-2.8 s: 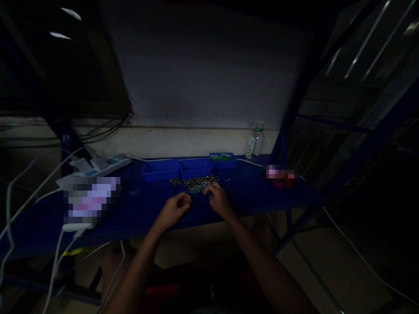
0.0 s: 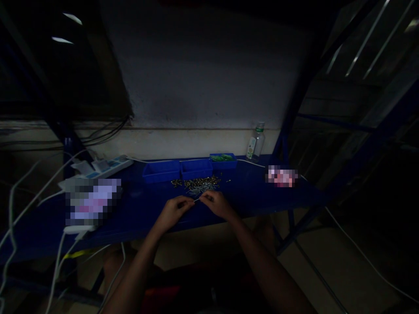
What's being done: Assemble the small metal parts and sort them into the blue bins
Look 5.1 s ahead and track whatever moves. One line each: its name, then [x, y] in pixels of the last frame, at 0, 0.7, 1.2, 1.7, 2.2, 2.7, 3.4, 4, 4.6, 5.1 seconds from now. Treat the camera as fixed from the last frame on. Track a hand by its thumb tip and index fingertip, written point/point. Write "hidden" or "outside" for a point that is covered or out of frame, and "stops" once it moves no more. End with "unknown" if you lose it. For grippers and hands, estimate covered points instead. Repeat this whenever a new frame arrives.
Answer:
right hand: [201, 198]/[201, 201] [198, 206]/[197, 208] [198, 205]/[196, 207] [197, 208]/[199, 210] [200, 201]/[199, 203] [200, 203]/[199, 204] [199, 208]/[197, 208] [199, 208]/[197, 208] [202, 199]/[200, 201] [202, 200]/[200, 201]

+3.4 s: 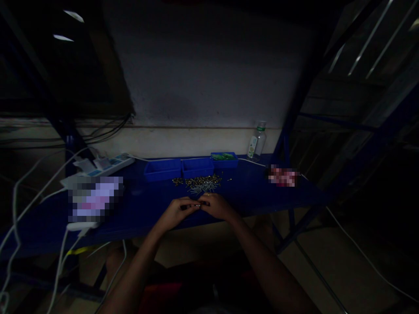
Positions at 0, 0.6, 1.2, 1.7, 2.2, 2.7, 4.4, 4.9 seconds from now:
left hand: [198, 207]/[201, 207] [198, 207]/[201, 206] [193, 203]/[195, 203] [193, 204]/[195, 203] [197, 206]/[199, 204] [193, 202]/[195, 200] unknown
right hand: [200, 207]/[197, 206] [200, 206]/[197, 206] [203, 198]/[201, 199] [203, 198]/[201, 200] [200, 204]/[198, 205] [202, 199]/[200, 200] [211, 197]/[209, 197] [212, 198]/[210, 199]

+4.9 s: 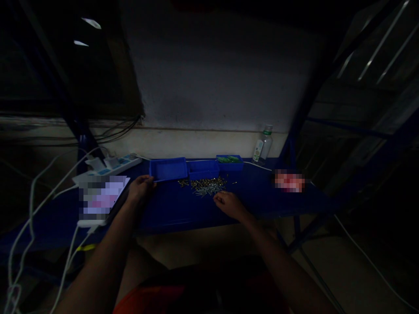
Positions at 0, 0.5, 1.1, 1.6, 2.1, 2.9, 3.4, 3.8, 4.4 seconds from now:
small metal pin: hidden hidden hidden hidden hidden hidden [209, 195] [207, 197] [202, 201]
right hand: [217, 200]/[215, 202] [215, 198]/[213, 195] [213, 196]/[212, 196] [214, 196]/[212, 196] [214, 196]/[212, 195] [214, 195]/[212, 196] [211, 196]/[209, 196] [210, 199]/[207, 199] [207, 207]/[201, 200]

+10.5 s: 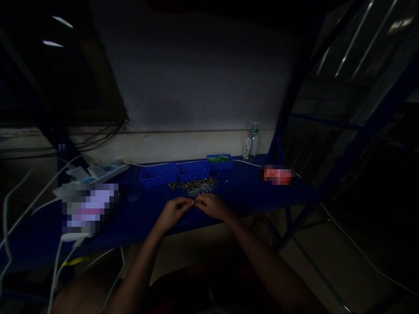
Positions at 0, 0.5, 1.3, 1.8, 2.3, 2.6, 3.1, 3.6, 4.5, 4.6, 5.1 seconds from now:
small metal pin: [194, 202] [194, 202] [194, 205] [195, 202] [195, 201] [196, 201] [196, 200] [204, 169] hidden hidden hidden
right hand: [196, 205]/[196, 205] [197, 202]/[195, 203] [197, 205]/[196, 206] [200, 204]/[199, 204] [200, 202]/[199, 203] [200, 203]/[199, 203] [198, 202]/[198, 202] [204, 169]/[205, 168] [212, 172]/[211, 166] [217, 173]/[216, 169] [217, 189]/[216, 189]

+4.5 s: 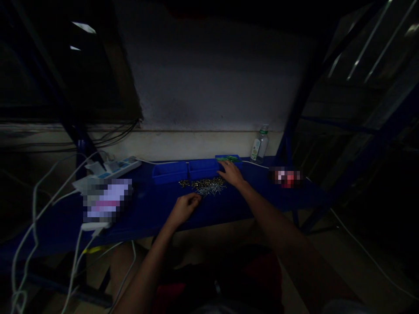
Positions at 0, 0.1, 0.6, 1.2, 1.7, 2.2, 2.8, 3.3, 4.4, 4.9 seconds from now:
small metal pin: hidden hidden [224, 186] [205, 204] stops
left hand: [199, 200]/[202, 200] [200, 200]/[202, 200] [199, 200]/[202, 200] [204, 205]/[207, 206] stops
right hand: [220, 172]/[219, 165] [225, 173]/[225, 168] [225, 188]/[224, 188] [206, 206]/[206, 205] [207, 207]/[204, 206] [208, 205]/[207, 205] stops

